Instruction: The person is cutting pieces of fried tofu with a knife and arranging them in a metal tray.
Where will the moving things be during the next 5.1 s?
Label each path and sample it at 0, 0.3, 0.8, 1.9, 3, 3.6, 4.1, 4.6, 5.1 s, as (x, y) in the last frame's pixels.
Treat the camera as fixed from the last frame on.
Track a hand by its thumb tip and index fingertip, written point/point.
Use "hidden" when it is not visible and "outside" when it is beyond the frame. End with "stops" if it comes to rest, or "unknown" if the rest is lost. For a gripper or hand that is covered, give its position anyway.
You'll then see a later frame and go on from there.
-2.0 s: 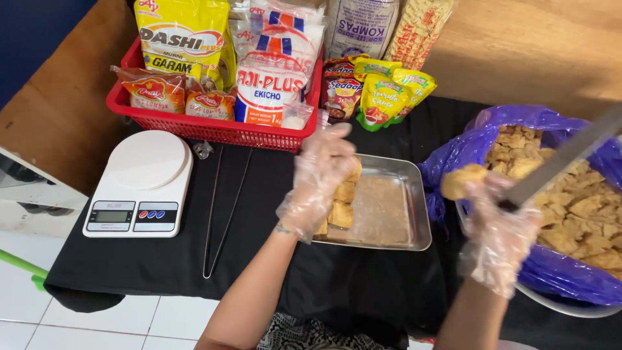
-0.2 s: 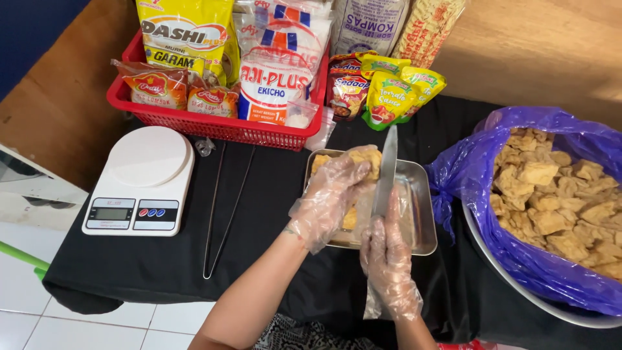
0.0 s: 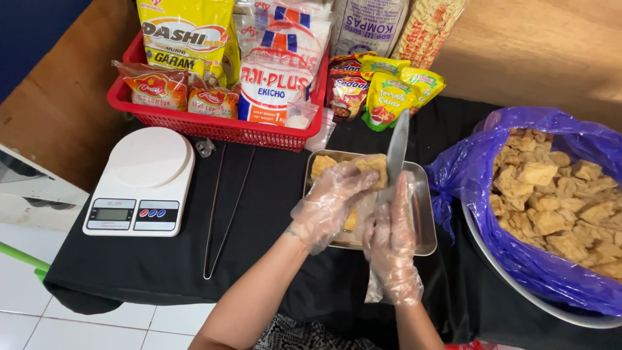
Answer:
kitchen knife with black handle: (394, 173) (388, 167) (367, 202) (375, 206) (413, 170) (371, 168) (343, 197) (343, 186) (406, 170)
fried tofu piece: (371, 171) (368, 172) (368, 167) (368, 162) (370, 179) (356, 216) (343, 234) stops
left hand: (380, 174)/(380, 165) (386, 169)/(373, 177) (362, 163)/(372, 150) (348, 154)/(359, 136) (365, 174)/(374, 154) (247, 145)/(276, 127) (264, 140)/(279, 128) stops
right hand: (381, 211)/(405, 178) (379, 201)/(401, 168) (370, 232)/(376, 195) (373, 236)/(384, 203) (356, 194)/(410, 166) (361, 211)/(366, 185) (347, 224)/(339, 193) (341, 228)/(347, 188) (393, 187)/(391, 161)

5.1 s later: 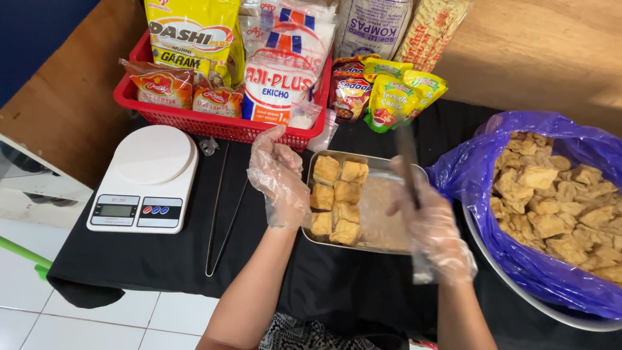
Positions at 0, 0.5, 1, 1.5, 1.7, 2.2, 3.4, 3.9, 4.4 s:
kitchen knife with black handle: (408, 170) (511, 161) (513, 149) (616, 128) (567, 157) (546, 159) (602, 151) (444, 146) (413, 149)
fried tofu piece: (537, 177) (537, 177) (537, 177) (537, 177) (537, 177) (533, 178) (534, 171) (387, 168) (362, 155)
left hand: (268, 140)/(282, 129) (387, 227)/(397, 216) (400, 217)/(400, 211) (303, 132)/(321, 156) (309, 134)/(328, 154) (307, 133)/(326, 153) (330, 143)/(336, 145) (387, 182)/(377, 145) (358, 156)/(348, 124)
right hand: (396, 187)/(394, 162) (501, 155)/(478, 139) (446, 160)/(441, 144) (558, 162)/(568, 158) (522, 184)/(565, 177) (504, 183)/(550, 177) (525, 177)/(548, 182) (386, 172)/(401, 170) (403, 168)/(400, 156)

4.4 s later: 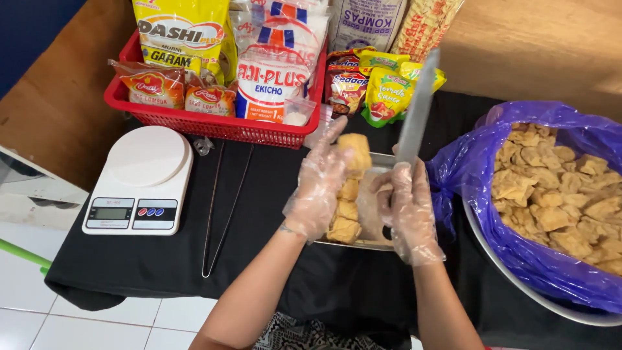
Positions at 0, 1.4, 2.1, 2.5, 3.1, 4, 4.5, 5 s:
kitchen knife with black handle: (409, 144) (381, 149) (333, 171) (336, 166) (350, 164) (422, 153) (421, 153) (438, 147)
fried tofu piece: (354, 153) (364, 158) (325, 140) (326, 133) (337, 142) (376, 165) (375, 170) (395, 180)
left hand: (352, 152)/(342, 120) (371, 163)/(365, 136) (320, 135)/(317, 121) (345, 145)/(313, 113) (346, 156)/(325, 134) (358, 180)/(373, 154) (372, 174)/(369, 143) (307, 128)/(313, 119)
right hand: (399, 164)/(397, 151) (376, 191)/(397, 158) (340, 207)/(347, 167) (340, 203)/(343, 164) (355, 198)/(367, 161) (383, 175)/(401, 153) (389, 166)/(398, 150) (399, 188)/(416, 154)

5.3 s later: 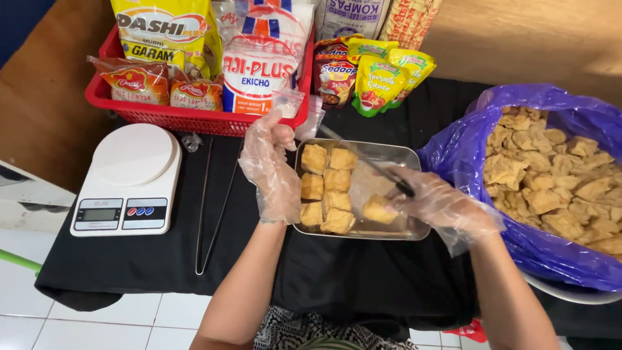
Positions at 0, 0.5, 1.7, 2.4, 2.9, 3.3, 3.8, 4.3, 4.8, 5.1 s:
kitchen knife with black handle: (377, 168) (352, 188) (519, 132) (540, 159) (550, 172) (556, 175) (553, 125) (413, 132) (357, 151) (351, 158)
fried tofu piece: (380, 209) (369, 224) (365, 221) stops
fried tofu piece: hidden hidden hidden hidden hidden (537, 202) (473, 152) (363, 144) (313, 121) (310, 121)
left hand: (258, 125)/(276, 113) (249, 128)/(270, 117) (252, 126)/(274, 119) (265, 128)/(284, 138) (269, 125)/(287, 133) (269, 124)/(287, 134) (343, 151)/(337, 122) (366, 151)/(357, 130) (313, 123)/(305, 108) (308, 121)/(305, 115)
right hand: (387, 207)/(377, 170) (373, 221)/(352, 178) (477, 162)/(471, 162) (587, 193)/(609, 179) (520, 201)/(560, 214) (523, 216)/(544, 210) (480, 163)/(496, 145) (377, 152)/(381, 149) (363, 180)/(369, 145) (359, 184)/(361, 147)

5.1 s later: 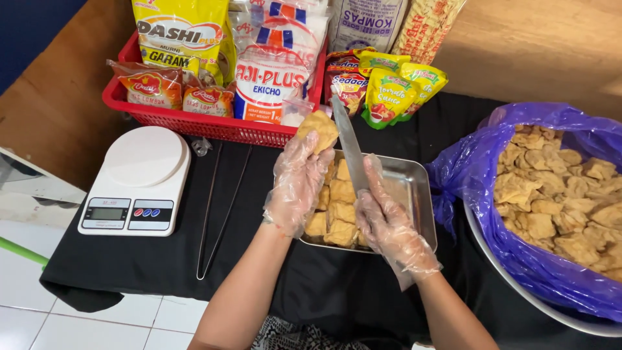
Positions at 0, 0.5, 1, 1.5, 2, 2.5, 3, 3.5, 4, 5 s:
kitchen knife with black handle: (357, 170) (363, 166) (375, 155) (357, 168) (367, 165) (377, 159) (364, 169) (359, 173) (377, 170) (412, 158)
fried tofu piece: (318, 131) (336, 146) (359, 166) (347, 157) (351, 158) (374, 175) (362, 160) (358, 159) (366, 158) (362, 176)
left hand: (316, 131)/(313, 125) (353, 145)/(346, 138) (376, 163)/(371, 163) (362, 159)/(356, 154) (359, 142)/(360, 141) (377, 172)/(374, 164) (363, 151)/(359, 136) (364, 161)/(352, 136) (345, 150)/(354, 134) (360, 162)/(359, 143)
right hand: (364, 198)/(367, 160) (370, 194)/(378, 159) (378, 190)/(391, 154) (355, 200)/(366, 161) (369, 192)/(386, 154) (371, 194)/(383, 174) (359, 207)/(368, 174) (348, 200)/(357, 179) (370, 185)/(363, 194) (380, 172)/(389, 176)

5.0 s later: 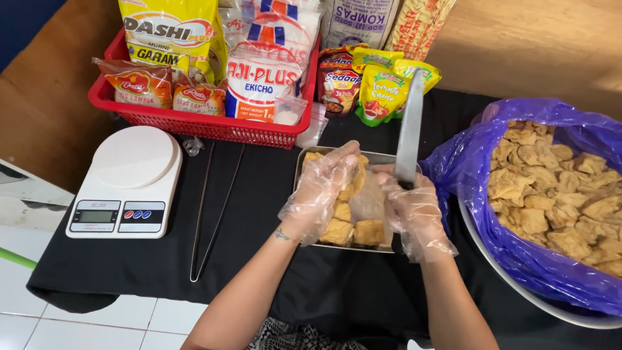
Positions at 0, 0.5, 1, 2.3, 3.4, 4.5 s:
kitchen knife with black handle: (406, 156) (400, 158) (409, 157) (370, 174) (558, 163) (544, 195)
fried tofu piece: (356, 175) (372, 168) (376, 177) (362, 209) stops
left hand: (354, 160)/(353, 141) (358, 166)/(360, 144) (369, 179)/(365, 151) (368, 235)/(352, 218) (302, 149)/(306, 153) (292, 139)/(284, 160)
right hand: (374, 170)/(383, 174) (356, 175)/(379, 177) (371, 176)/(385, 173) (365, 209)/(368, 186) (500, 190)/(522, 167) (513, 224)/(553, 234)

